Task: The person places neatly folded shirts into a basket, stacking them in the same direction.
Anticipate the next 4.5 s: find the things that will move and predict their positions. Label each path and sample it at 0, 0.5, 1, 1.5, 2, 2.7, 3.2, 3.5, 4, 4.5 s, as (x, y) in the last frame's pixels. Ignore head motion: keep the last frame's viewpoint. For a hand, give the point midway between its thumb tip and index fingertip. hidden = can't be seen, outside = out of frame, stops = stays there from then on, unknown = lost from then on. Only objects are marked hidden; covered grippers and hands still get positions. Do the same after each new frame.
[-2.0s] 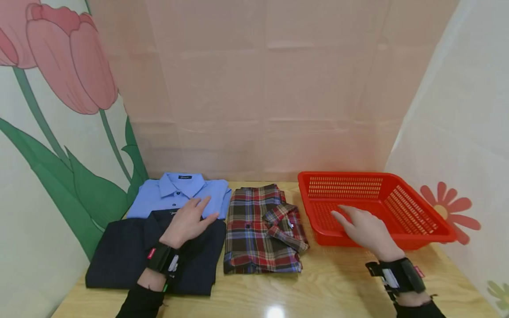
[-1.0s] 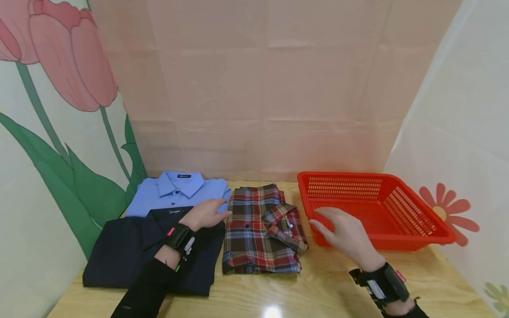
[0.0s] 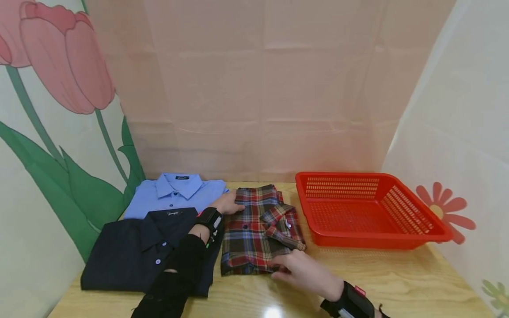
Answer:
folded plaid shirt: (260, 228) (263, 228) (265, 226) (261, 226) (259, 226) (258, 230) (256, 226) (264, 216) (282, 203) (306, 193)
left hand: (255, 196) (250, 197) (257, 199) (248, 192) (248, 195) (242, 205) (244, 200) (250, 196) (264, 184) (283, 179)
right hand: (283, 273) (285, 266) (296, 253) (301, 235) (305, 233) (289, 236) (287, 232) (296, 217) (325, 197) (350, 184)

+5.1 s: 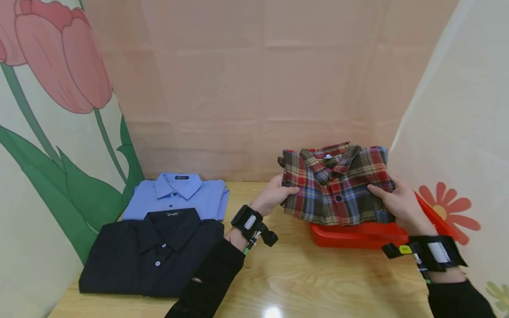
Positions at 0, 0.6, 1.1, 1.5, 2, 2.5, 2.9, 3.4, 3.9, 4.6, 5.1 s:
folded plaid shirt: (336, 186) (357, 189) (367, 195) (366, 202) (365, 207) (363, 207) stops
left hand: (314, 183) (329, 182) (347, 196) (348, 205) (345, 210) (345, 210) (342, 214) (343, 218) (344, 219) (334, 211) (294, 208)
right hand: (382, 177) (402, 177) (413, 182) (414, 191) (413, 197) (417, 206) (420, 205) (401, 215) (391, 218) (375, 211) (359, 209)

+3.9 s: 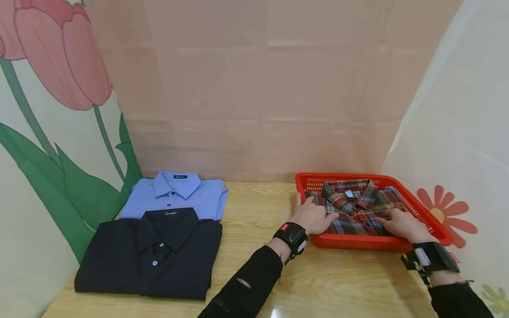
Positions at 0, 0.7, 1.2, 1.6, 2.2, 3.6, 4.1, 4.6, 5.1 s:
left hand: (343, 221) (333, 213) (292, 210) (260, 214) (218, 220) (173, 230) (166, 233) (142, 235) (132, 235)
right hand: (389, 221) (373, 214) (357, 212) (355, 214) (328, 214) (245, 248) (230, 251) stops

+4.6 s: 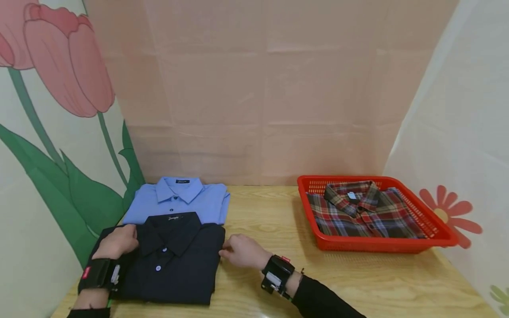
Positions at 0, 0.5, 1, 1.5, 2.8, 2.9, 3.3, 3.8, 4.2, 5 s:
folded black shirt: (154, 259) (154, 259) (154, 259) (157, 258) (165, 255) (165, 254) (179, 236) (194, 224) (204, 220) (229, 215)
left hand: (146, 240) (135, 240) (136, 245) (139, 244) (147, 235) unknown
right hand: (235, 256) (234, 254) (229, 254) (222, 255) (215, 233) (216, 232) (232, 218) (246, 211) (247, 222) (277, 212)

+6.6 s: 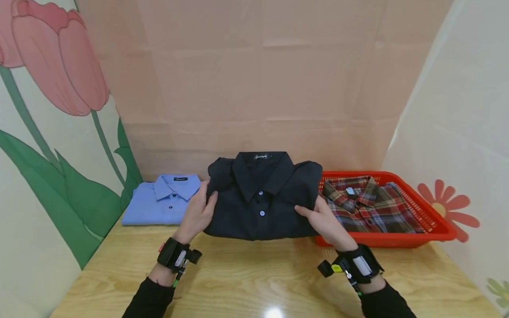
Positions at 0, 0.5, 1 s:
folded black shirt: (262, 199) (276, 193) (290, 190)
left hand: (230, 186) (243, 181) (257, 178)
right hand: (309, 199) (322, 193) (337, 187)

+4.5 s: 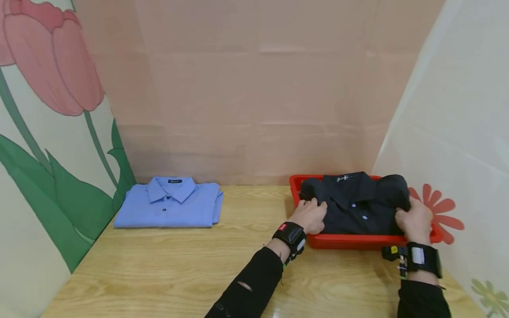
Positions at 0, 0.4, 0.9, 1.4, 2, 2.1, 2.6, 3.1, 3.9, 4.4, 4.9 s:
left hand: (337, 213) (334, 212) (334, 214) (334, 216) (335, 220) (336, 218) (335, 206) (324, 210) (294, 215) (274, 217) (257, 215)
right hand: (414, 206) (419, 201) (398, 203) (389, 213) (386, 213) (387, 211) (384, 204) (365, 205) (344, 209) (335, 210) (318, 207)

